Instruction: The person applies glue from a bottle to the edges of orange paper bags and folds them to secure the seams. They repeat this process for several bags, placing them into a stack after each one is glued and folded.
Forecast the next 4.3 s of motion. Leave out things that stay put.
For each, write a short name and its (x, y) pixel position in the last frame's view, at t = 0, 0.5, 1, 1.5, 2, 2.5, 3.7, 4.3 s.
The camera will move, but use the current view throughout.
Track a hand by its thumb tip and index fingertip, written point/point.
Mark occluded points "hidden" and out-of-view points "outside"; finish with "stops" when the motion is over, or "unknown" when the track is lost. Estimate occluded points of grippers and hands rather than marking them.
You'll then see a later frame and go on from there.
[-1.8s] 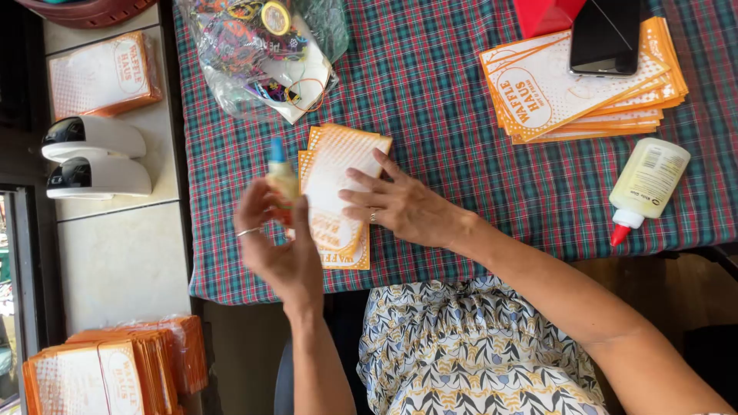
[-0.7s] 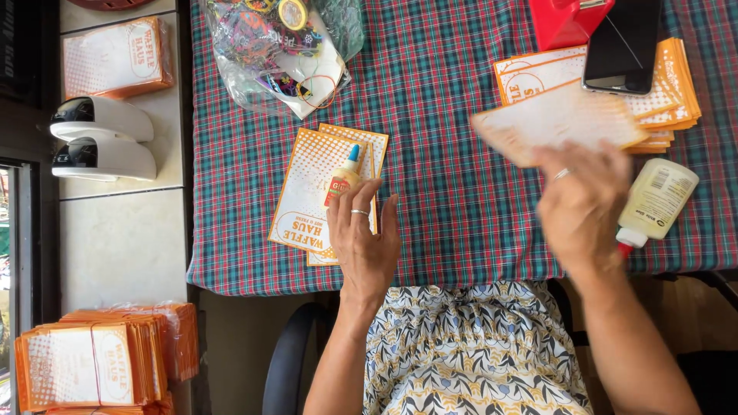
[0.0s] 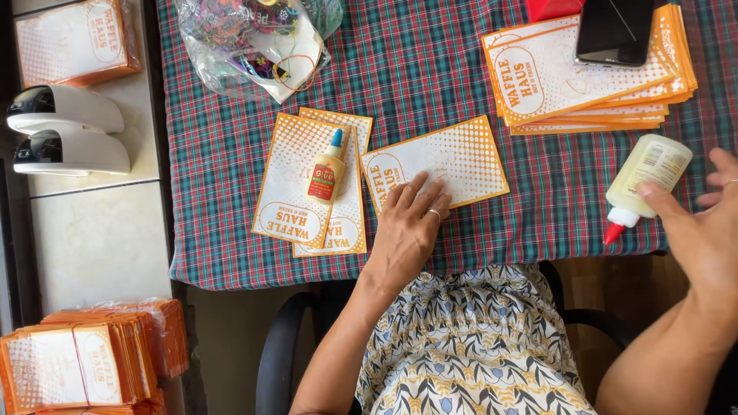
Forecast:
large glue bottle with red nozzle: (647, 180) (692, 161) (563, 141) (547, 123) (563, 163) (552, 191) (626, 178) (624, 189)
orange and white paper bag: (436, 166) (445, 173) (435, 179) (432, 185) (432, 183) (430, 180) (428, 185) (427, 186)
left hand: (443, 209)/(449, 194) (444, 195)/(439, 191) (435, 217)/(469, 186) (460, 199)/(454, 160) (460, 197)/(458, 165) (450, 190)/(452, 182) (421, 241)/(427, 241) (399, 239)/(408, 225)
right hand: (647, 185)/(722, 154) (700, 171)/(707, 142) (546, 154)/(584, 125) (529, 132)/(563, 115) (551, 176)/(582, 154) (541, 200)/(572, 184) (641, 172)/(671, 149) (497, 212)/(487, 208)

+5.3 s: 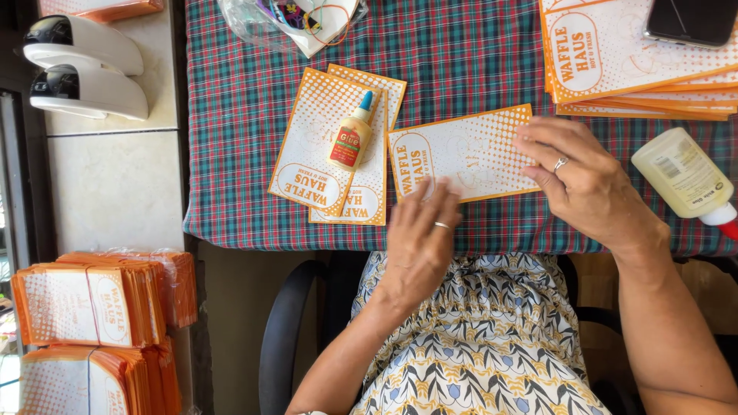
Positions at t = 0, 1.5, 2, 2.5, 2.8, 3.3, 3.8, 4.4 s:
small glue bottle with blue cap: (352, 136) (352, 136) (355, 129) (262, 110) (341, 137) (347, 129) (341, 139) (341, 139)
large glue bottle with red nozzle: (685, 178) (685, 178) (685, 178) (685, 178) (685, 178) (685, 178) (685, 178) outside
orange and white paper bag: (464, 156) (466, 157) (463, 199) (397, 141) (333, 149) stops
orange and white paper bag: (640, 46) (640, 46) (640, 46) (640, 46) (640, 46) (641, 62) (487, 164) (490, 174)
orange and white paper bag: hidden hidden hidden hidden hidden hidden (548, 150) (552, 165)
left hand: (454, 214)/(457, 192) (415, 158)/(391, 124) (367, 149)/(342, 117) (282, 129)/(240, 106) (352, 148)/(325, 119) (387, 140)/(366, 115) (484, 193)/(497, 168) (494, 214)/(493, 195)
right hand: (525, 164)/(514, 140) (482, 216)/(520, 113) (458, 251)/(441, 230) (409, 186)/(396, 182) (432, 140)/(402, 136) (604, 91)/(580, 90) (558, 176)/(565, 157) outside

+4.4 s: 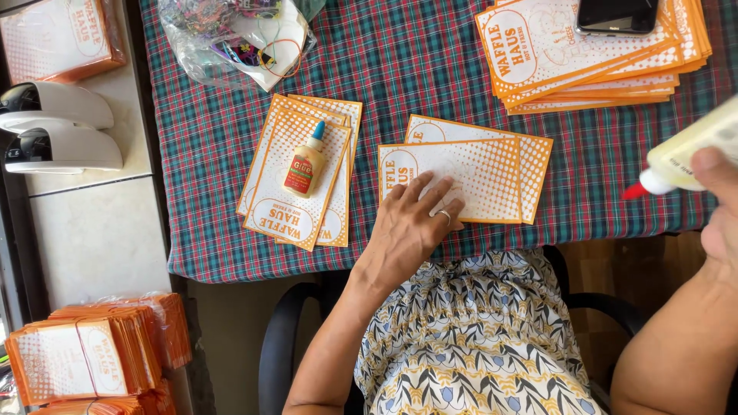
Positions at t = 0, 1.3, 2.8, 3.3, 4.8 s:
large glue bottle with red nozzle: (698, 150) (671, 133) (579, 125) (565, 126) (457, 220)
orange and white paper bag: (451, 182) (447, 164) (433, 179) (432, 182) (431, 186)
left hand: (462, 221)/(458, 202) (463, 186)/(452, 198) (471, 180)/(464, 148) (476, 194)/(455, 173) (437, 164)/(459, 179)
right hand: (705, 151)/outside (689, 116)/(722, 101) (560, 140)/(596, 109) (546, 135)/(578, 115) (448, 234)/(458, 215)

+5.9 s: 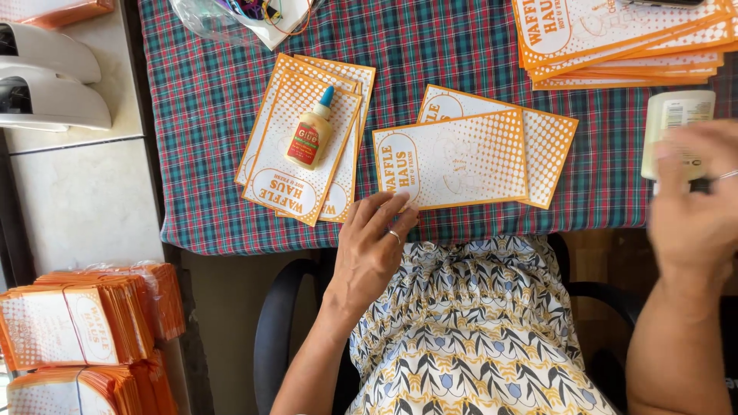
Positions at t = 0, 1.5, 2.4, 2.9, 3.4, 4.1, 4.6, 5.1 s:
small glue bottle with blue cap: (311, 135) (311, 135) (311, 135) (305, 142) (331, 122) (336, 117) stops
large glue bottle with red nozzle: (678, 136) (673, 139) (673, 139) (673, 139) (673, 139) (673, 139) (668, 142) (728, 138)
orange and white paper bag: (451, 160) (451, 163) (445, 218) (225, 102) (284, 133) (289, 139) stops
orange and white paper bag: (525, 141) (525, 141) (525, 141) (525, 141) (525, 141) (489, 147) (481, 148) (487, 144)
left hand: (407, 217)/(416, 208) (436, 170)/(450, 121) (392, 243)/(420, 208) (223, 168)/(200, 131) (291, 165)/(276, 135) (455, 192)/(469, 165) (464, 187)/(472, 171) (454, 141)/(466, 131)
right hand: (635, 142)/(626, 159) (512, 200)/(505, 119) (513, 159)/(512, 120) (317, 152)/(286, 133) (338, 139)/(321, 116) (576, 150)/(579, 127) (662, 160)/(694, 129) outside

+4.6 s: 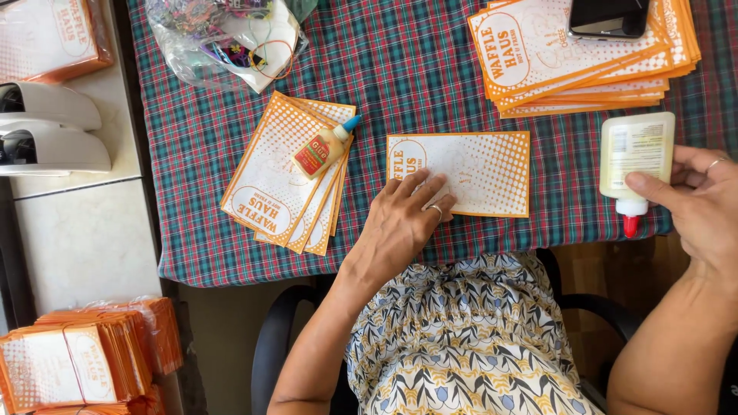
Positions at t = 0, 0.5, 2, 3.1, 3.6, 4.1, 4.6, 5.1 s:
large glue bottle with red nozzle: (637, 159) (686, 156) (597, 153) (497, 207) (584, 179) (626, 164) (633, 165) (633, 165)
orange and white paper bag: (459, 174) (463, 173) (454, 173) (449, 182) (444, 178) (451, 176) stops
left hand: (446, 211)/(452, 196) (431, 170)/(439, 162) (495, 194)/(475, 137) (453, 161)/(472, 169) (448, 207)/(456, 203) (411, 230)/(422, 220) (410, 221)/(419, 207) (408, 220)/(418, 204)
right hand: (633, 176)/(660, 146) (705, 162)/(710, 127) (582, 160)/(623, 149) (488, 217)/(513, 208) (577, 194)/(611, 161) (637, 159)/(656, 142) (514, 208)/(506, 208) (513, 205)/(508, 205)

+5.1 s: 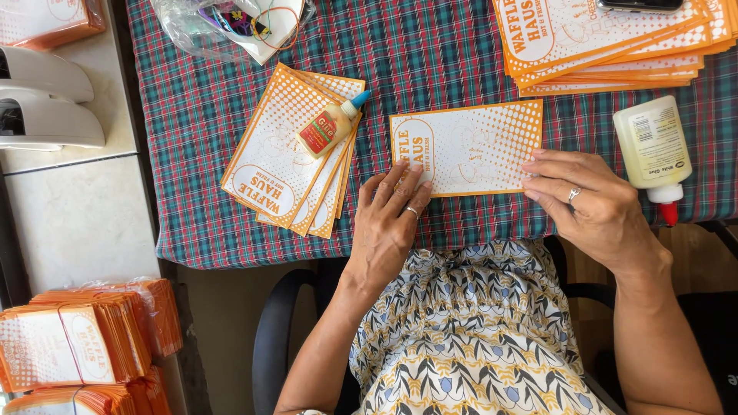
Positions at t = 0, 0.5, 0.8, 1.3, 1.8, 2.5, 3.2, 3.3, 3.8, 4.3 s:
small glue bottle with blue cap: (329, 128) (329, 128) (329, 128) (329, 128) (329, 128) (324, 130) (361, 127) stops
orange and white paper bag: (467, 149) (465, 148) (464, 150) (467, 151) (467, 151) (224, 138) (286, 155) (286, 154) (291, 159) (291, 159)
black smartphone: (641, 5) (641, 5) (641, 5) (641, 5) (641, 5) (641, 5) (641, 5) (641, 5) outside outside
left hand: (417, 201)/(429, 184) (436, 193)/(428, 182) (519, 165)/(519, 139) (405, 144)/(390, 113) (505, 231)/(470, 146) (249, 190)/(214, 161) (336, 167)/(308, 149) (341, 165)/(314, 147) (493, 128)/(480, 103) (584, 90)/(565, 61)
right hand: (530, 186)/(525, 185) (535, 192)/(531, 117) (540, 190)/(532, 113) (532, 195)/(531, 111) (524, 176)/(522, 115) (333, 129)/(308, 121) (502, 67)/(484, 38) (523, 67)/(504, 34) outside outside

